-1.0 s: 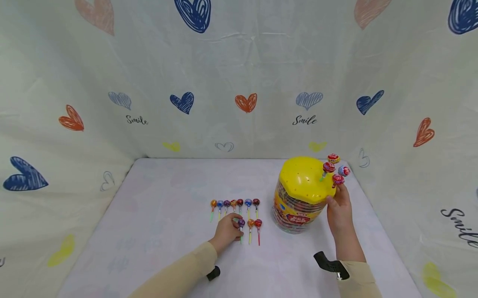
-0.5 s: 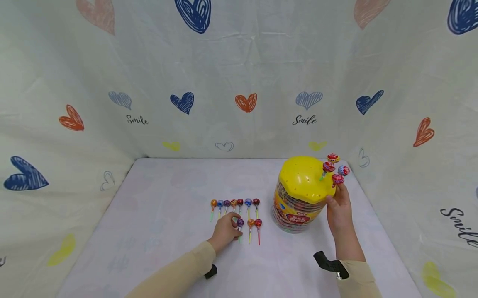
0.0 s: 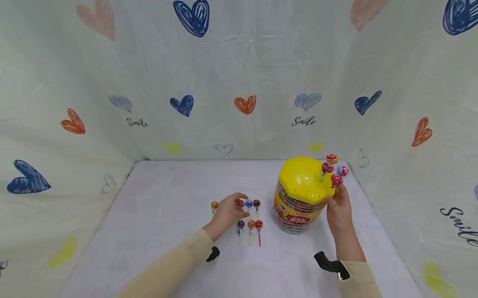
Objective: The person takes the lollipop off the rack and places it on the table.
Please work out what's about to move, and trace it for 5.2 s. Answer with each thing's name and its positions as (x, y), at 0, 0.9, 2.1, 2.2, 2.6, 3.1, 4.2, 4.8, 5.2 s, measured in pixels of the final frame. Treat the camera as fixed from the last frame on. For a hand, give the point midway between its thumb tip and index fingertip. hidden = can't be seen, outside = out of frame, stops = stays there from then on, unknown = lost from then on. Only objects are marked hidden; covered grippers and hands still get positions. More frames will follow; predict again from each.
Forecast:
dark red lollipop with green stick: (326, 169) (326, 169) (327, 169) (327, 169) (327, 168) (320, 162) (257, 197) (232, 213) (230, 220)
left hand: (247, 209) (296, 180) (330, 177) (330, 177) (330, 175) (324, 167) (259, 200) (232, 216) (229, 224)

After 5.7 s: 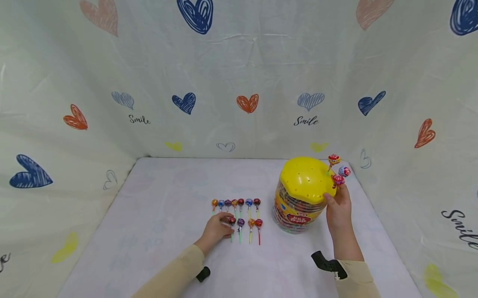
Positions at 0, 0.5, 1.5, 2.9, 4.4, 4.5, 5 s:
left hand: (231, 227) (233, 229) (235, 230) (277, 183) (337, 170) (337, 170) (334, 165)

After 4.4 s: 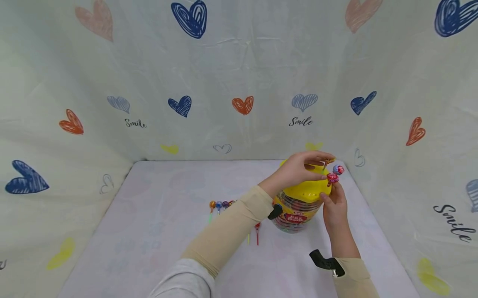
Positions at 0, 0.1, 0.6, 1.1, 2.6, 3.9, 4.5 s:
orange lollipop: (329, 160) (328, 160) (326, 157) (305, 157) (230, 200) (224, 224) (225, 225)
left hand: (331, 168) (331, 168) (328, 164) (306, 163) (230, 205) (223, 228) (225, 231)

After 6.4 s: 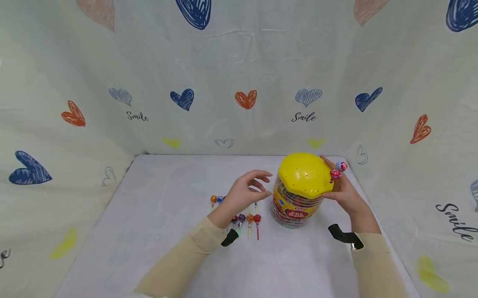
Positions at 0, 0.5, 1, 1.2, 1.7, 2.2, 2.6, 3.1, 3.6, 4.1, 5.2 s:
pink-red lollipop with yellow stick: (335, 175) (335, 175) (335, 175) (335, 175) (335, 175) (335, 175) (335, 175) (335, 175) (313, 179) (313, 179) (313, 173)
left hand: (270, 185) (268, 183) (269, 182) (268, 181) (269, 180) (270, 178) (290, 179) (305, 181) (312, 187) (313, 186) (312, 181)

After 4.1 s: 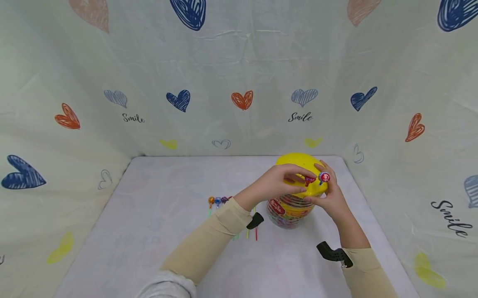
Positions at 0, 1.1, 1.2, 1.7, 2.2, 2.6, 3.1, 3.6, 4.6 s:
pink-red lollipop with yellow stick: (309, 179) (309, 173) (307, 171) (277, 172) (249, 187) (231, 198) (218, 212) (216, 221) (217, 222)
left hand: (310, 186) (309, 181) (307, 179) (278, 178) (251, 192) (231, 203) (217, 217) (216, 226) (218, 228)

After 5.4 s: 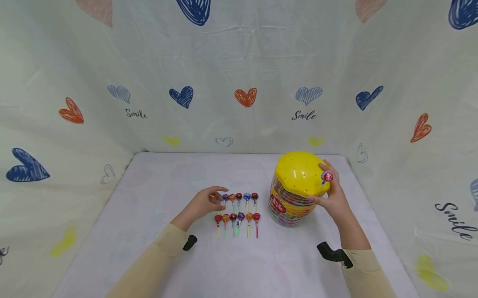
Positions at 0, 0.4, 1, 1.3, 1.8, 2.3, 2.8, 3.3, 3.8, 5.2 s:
blue and pink lollipop: (327, 176) (327, 176) (327, 176) (327, 176) (327, 176) (327, 176) (327, 176) (327, 176) (322, 181) (283, 181)
left hand: (225, 201) (242, 191) (260, 184) (267, 183) (275, 182) (289, 182) (302, 182) (316, 182) (322, 188) (283, 187)
right hand: (311, 179) (312, 180) (322, 175) (318, 174) (317, 175) (319, 177) (320, 179) (322, 179) (322, 179) (323, 184)

